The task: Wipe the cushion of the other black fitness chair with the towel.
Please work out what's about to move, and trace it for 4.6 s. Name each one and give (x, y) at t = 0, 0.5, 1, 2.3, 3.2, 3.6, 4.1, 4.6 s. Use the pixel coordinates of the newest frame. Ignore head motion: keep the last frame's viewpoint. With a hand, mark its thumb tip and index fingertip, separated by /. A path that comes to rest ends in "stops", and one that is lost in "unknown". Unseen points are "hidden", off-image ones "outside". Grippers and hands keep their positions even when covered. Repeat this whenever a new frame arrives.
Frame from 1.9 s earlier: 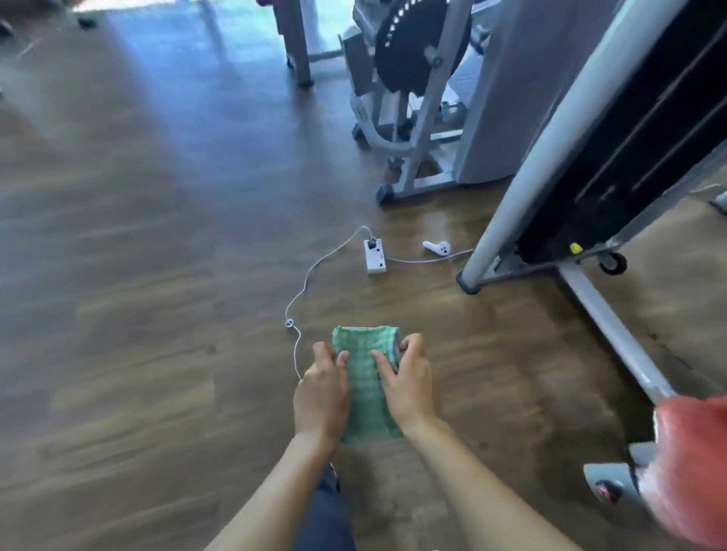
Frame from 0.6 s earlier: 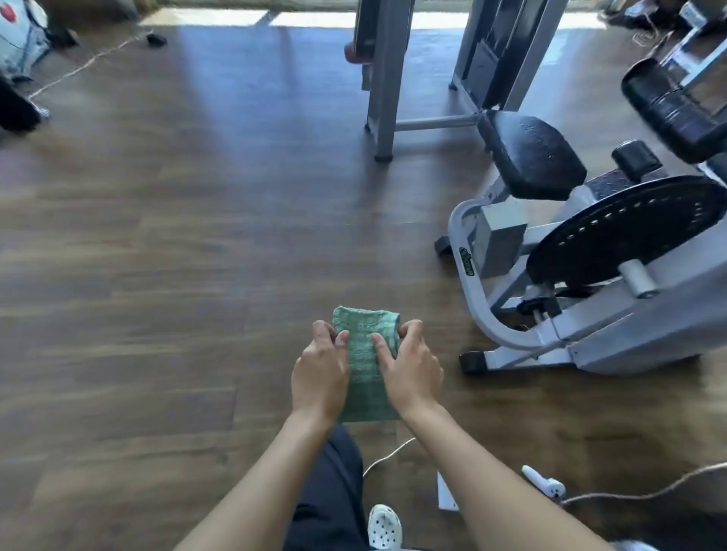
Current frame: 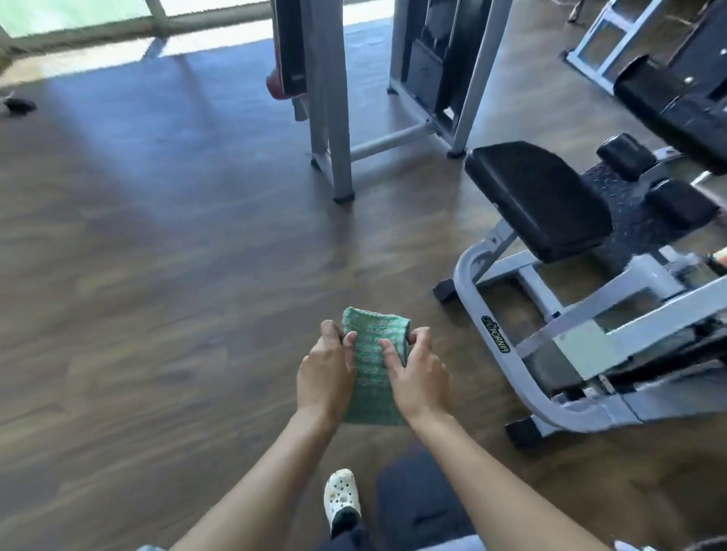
green checkered towel: (374, 367) (446, 210) (529, 166) (549, 169) (541, 160) (543, 166) (545, 163) (546, 159)
left hand: (348, 330)/(338, 337) (438, 182)/(427, 191) (533, 144)/(522, 148) (568, 175)/(575, 166) (556, 168)/(565, 161) (556, 176)/(569, 169) (559, 171)/(570, 165) (564, 165)/(572, 159)
right hand: (383, 338)/(407, 342) (462, 193)/(476, 204) (545, 162)/(554, 177) (589, 208)/(606, 214) (588, 209)/(606, 215) (588, 209)/(606, 215) (588, 209)/(606, 215) (591, 202)/(609, 209)

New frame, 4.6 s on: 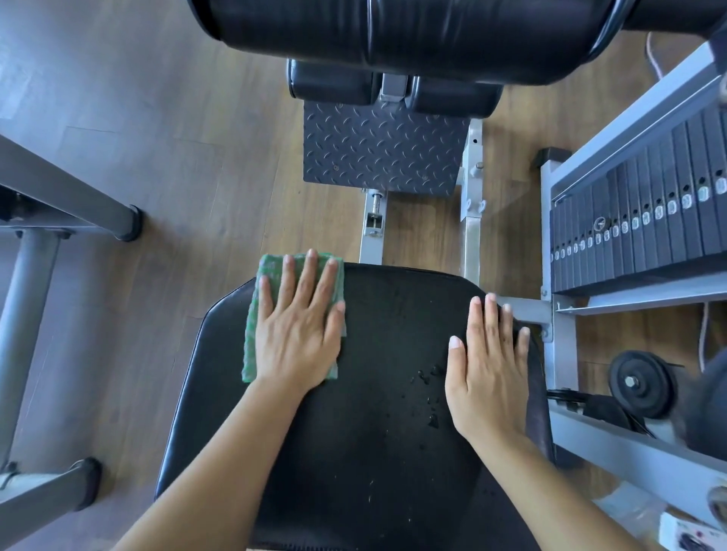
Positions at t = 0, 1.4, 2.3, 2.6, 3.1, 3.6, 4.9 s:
green checkered towel: (294, 318) (315, 317) (329, 322) (301, 303) (324, 324) (291, 353) (270, 327)
left hand: (335, 300)/(326, 257) (353, 299)/(344, 256) (368, 308)/(364, 267) (340, 283)/(330, 246) (364, 310)/(359, 268) (331, 348)/(335, 304) (309, 313)/(305, 269)
right hand: (458, 336)/(479, 299) (424, 320)/(438, 281) stops

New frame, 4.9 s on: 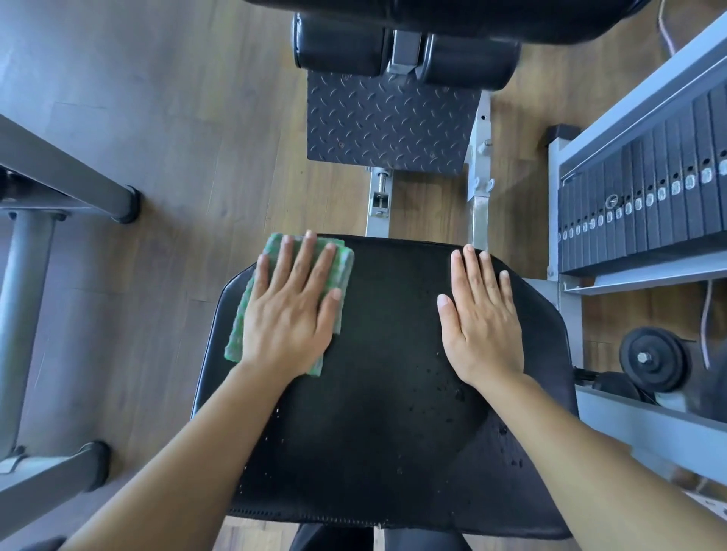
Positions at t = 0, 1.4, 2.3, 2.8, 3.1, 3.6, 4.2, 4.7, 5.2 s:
green checkered towel: (290, 303) (251, 382) (295, 400) (321, 379) (345, 411) (344, 404) (409, 360) (422, 355) (436, 374)
left hand: (330, 288)/(323, 244) (294, 366)/(285, 314) (341, 383)/(329, 330) (365, 361)/(350, 309) (389, 406)/(392, 353) (387, 393)/(382, 339) (454, 351)/(444, 299) (468, 348)/(460, 297) (483, 377)/(486, 329)
right hand: (447, 294)/(460, 252) (408, 380)/(424, 331) (411, 383)/(423, 332) (517, 394)/(528, 344) (524, 394)/(530, 345) stops

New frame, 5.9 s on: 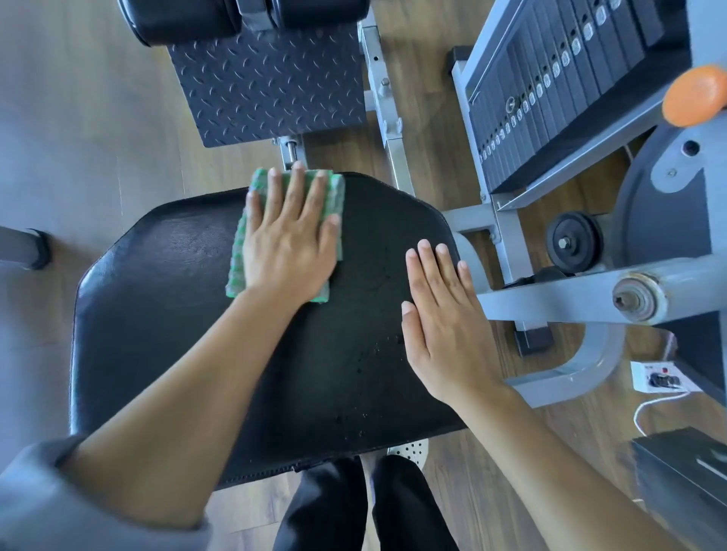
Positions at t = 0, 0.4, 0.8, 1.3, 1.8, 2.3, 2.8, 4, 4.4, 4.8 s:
green checkered towel: (286, 235) (287, 234) (287, 234) (283, 227) (246, 241) (221, 257) (220, 278) (271, 268) (299, 229) (320, 225)
left hand: (330, 214)/(315, 171) (329, 215)/(317, 172) (327, 213)/(318, 171) (323, 206)/(310, 163) (285, 217)/(273, 174) (258, 235)/(247, 192) (267, 265)/(253, 216) (171, 251)/(151, 211) stops
right hand: (411, 297)/(416, 251) (411, 296)/(416, 251) (412, 297)/(417, 251) (412, 298)/(414, 254) (365, 232)/(374, 187) (356, 240)/(368, 196) (358, 242)/(367, 197) (227, 258)/(254, 205) (251, 218)/(272, 169) (275, 211)/(299, 163)

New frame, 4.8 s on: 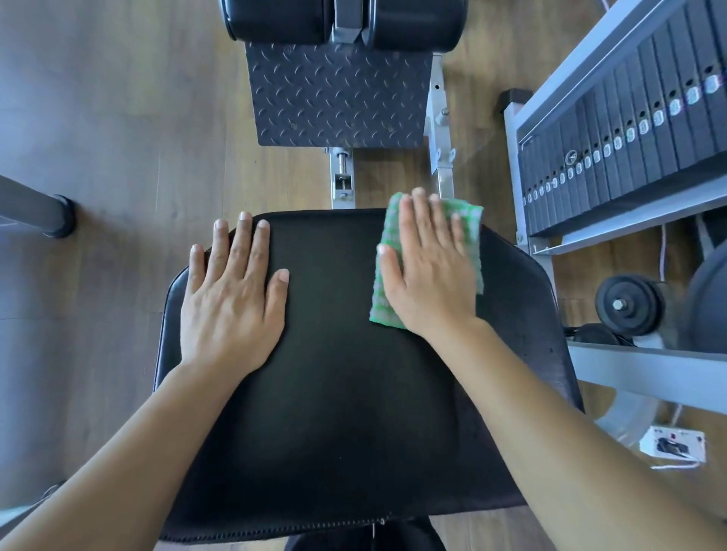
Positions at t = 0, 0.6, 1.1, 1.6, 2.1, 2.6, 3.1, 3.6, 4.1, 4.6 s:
green checkered towel: (426, 262) (410, 300) (409, 300) (456, 293) (458, 308) (475, 324) (493, 334) (499, 353) (509, 363) (509, 352)
left hand: (278, 269)/(256, 222) (277, 269)/(258, 219) (279, 268)/(258, 220) (350, 318)/(331, 268) stops
right hand: (388, 242)/(411, 195) (365, 290)/(379, 235) (366, 295)/(374, 239) (415, 277)/(433, 225) (418, 294)/(436, 238) (435, 309)/(457, 251) (455, 317)/(480, 262) (459, 335)/(487, 280) (471, 344)/(498, 289) (468, 335)/(490, 280)

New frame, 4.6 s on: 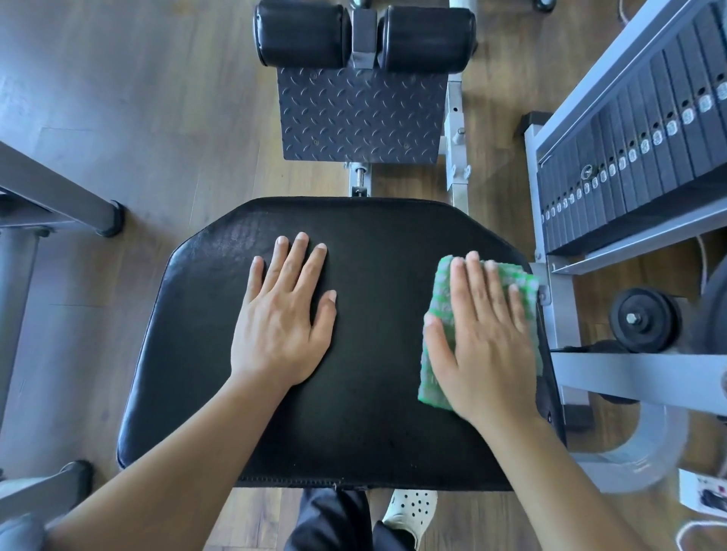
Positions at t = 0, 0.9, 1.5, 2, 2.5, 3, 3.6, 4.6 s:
green checkered towel: (480, 334) (481, 335) (497, 326) (484, 301) (463, 269) (442, 247) (430, 273) (423, 303)
right hand: (438, 314)/(466, 264) (432, 318)/(453, 264) (452, 306)/(479, 256) (444, 279)/(477, 231) (424, 251)/(453, 204) (399, 231)/(420, 188) (383, 264)/(397, 214) (377, 295)/(389, 241)

